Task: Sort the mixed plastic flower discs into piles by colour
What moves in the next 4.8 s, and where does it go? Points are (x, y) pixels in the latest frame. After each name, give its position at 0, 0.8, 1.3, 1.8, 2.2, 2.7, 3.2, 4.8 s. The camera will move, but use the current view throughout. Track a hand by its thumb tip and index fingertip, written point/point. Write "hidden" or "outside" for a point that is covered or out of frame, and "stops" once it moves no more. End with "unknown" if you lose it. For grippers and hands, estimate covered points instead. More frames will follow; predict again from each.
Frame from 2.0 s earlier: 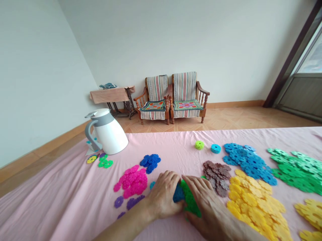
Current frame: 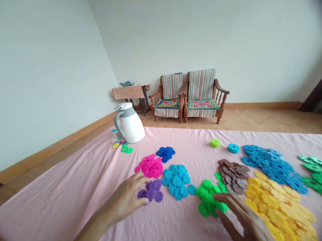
bunch of purple flower discs: (152, 191) (148, 193) (145, 197) (145, 198) (144, 199) (143, 202) (143, 199) (193, 160)
left hand: (145, 199)/(153, 184) (141, 207)/(148, 183) (146, 210)/(150, 190) (142, 210)/(149, 188) (142, 208)/(147, 194) (139, 209)/(147, 197) (139, 208)/(150, 195) (183, 162)/(186, 155)
right hand: (221, 213)/(214, 200) (163, 203)/(156, 189) (158, 200)/(154, 191) (153, 217)/(153, 191) (153, 209)/(150, 193) (154, 206)/(149, 197) (154, 205)/(149, 199) (203, 164)/(197, 157)

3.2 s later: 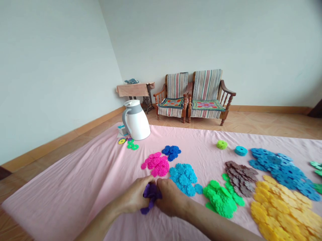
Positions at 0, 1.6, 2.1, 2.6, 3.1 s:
bunch of purple flower discs: (151, 194) (199, 159) stops
single purple flower disc: hidden (145, 205) (145, 204) (170, 175) (197, 158)
single purple flower disc: hidden (204, 173) (207, 173) (207, 170) (214, 170)
left hand: (146, 203)/(157, 191) (190, 161)/(193, 154) (139, 211)/(144, 203) (168, 177)/(170, 175) (203, 164)/(204, 158)
right hand: (162, 201)/(156, 195) (209, 164)/(204, 157) (211, 175)/(208, 170) (209, 168)/(209, 169) (217, 170)/(216, 167)

